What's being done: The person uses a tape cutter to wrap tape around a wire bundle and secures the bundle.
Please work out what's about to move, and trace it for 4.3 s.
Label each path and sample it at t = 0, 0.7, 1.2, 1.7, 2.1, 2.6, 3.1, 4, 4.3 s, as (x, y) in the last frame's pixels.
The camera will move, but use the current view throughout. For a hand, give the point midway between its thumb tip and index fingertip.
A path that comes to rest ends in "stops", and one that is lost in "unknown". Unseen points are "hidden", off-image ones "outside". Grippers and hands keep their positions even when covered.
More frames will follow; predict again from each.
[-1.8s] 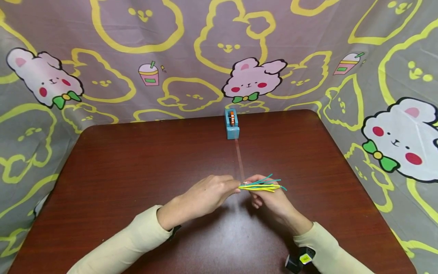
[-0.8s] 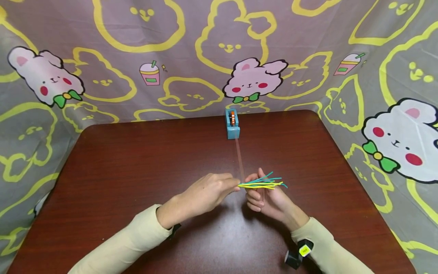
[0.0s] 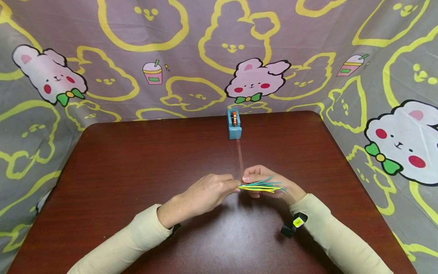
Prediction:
left hand: (241, 193) (238, 191) (236, 189) (238, 190) (236, 193) (232, 190) stops
right hand: (244, 185) (251, 194) (252, 197) (251, 196) (252, 198) (251, 197) (251, 193) (250, 186) (249, 189)

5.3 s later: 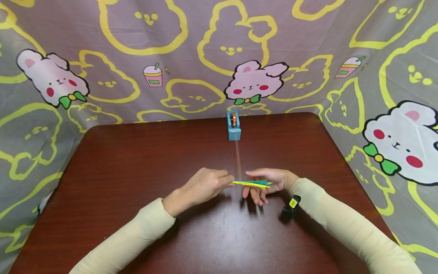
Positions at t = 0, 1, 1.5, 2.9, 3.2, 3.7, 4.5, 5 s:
yellow and green wire bundle: (239, 183) (240, 180) (241, 179) (239, 175) (238, 173) stops
left hand: (231, 186) (235, 184) (233, 178) (234, 179) (231, 177) (232, 173) stops
right hand: (246, 186) (252, 187) (253, 186) (248, 177) (251, 154) (245, 158) (244, 176) (247, 174)

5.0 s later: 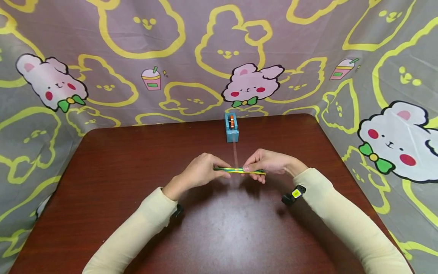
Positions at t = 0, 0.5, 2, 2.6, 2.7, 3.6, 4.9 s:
yellow and green wire bundle: (236, 170) (237, 169) (236, 167) (235, 165) (235, 165) (236, 164) (239, 162)
left hand: (231, 174) (230, 161) (228, 171) (229, 168) (229, 168) (231, 168) (233, 164)
right hand: (245, 175) (245, 173) (244, 156) (237, 161) (237, 165) (242, 168) (244, 164)

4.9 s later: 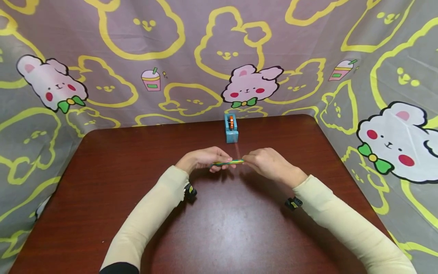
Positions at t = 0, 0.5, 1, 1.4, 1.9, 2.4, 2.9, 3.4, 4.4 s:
yellow and green wire bundle: (239, 162) (236, 161) (236, 157) (236, 157) (236, 156) (238, 154) (235, 152) (235, 153) (234, 149)
left hand: (233, 165) (231, 163) (229, 158) (230, 158) (230, 158) (231, 158) (229, 145) (231, 152) (228, 151)
right hand: (244, 165) (242, 149) (242, 152) (241, 160) (242, 158) (243, 156) (243, 154) (242, 155) (240, 142)

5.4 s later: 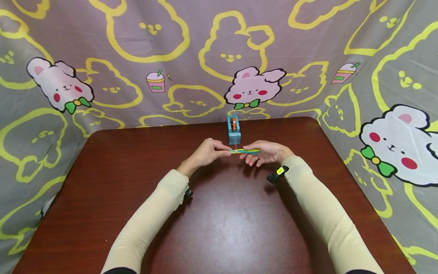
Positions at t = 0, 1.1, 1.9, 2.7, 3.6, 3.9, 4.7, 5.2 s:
left hand: (231, 153) (230, 144) (229, 151) (227, 148) stops

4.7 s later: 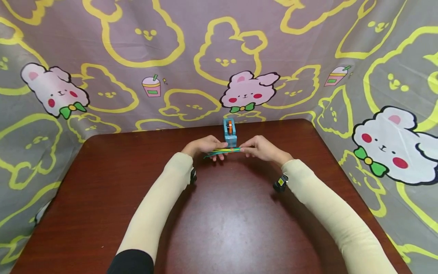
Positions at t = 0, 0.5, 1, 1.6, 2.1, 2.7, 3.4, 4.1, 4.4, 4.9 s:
right hand: (240, 151) (240, 151) (239, 148) (236, 144) (238, 148) (238, 147) (238, 149) (238, 145) (237, 142) (234, 144)

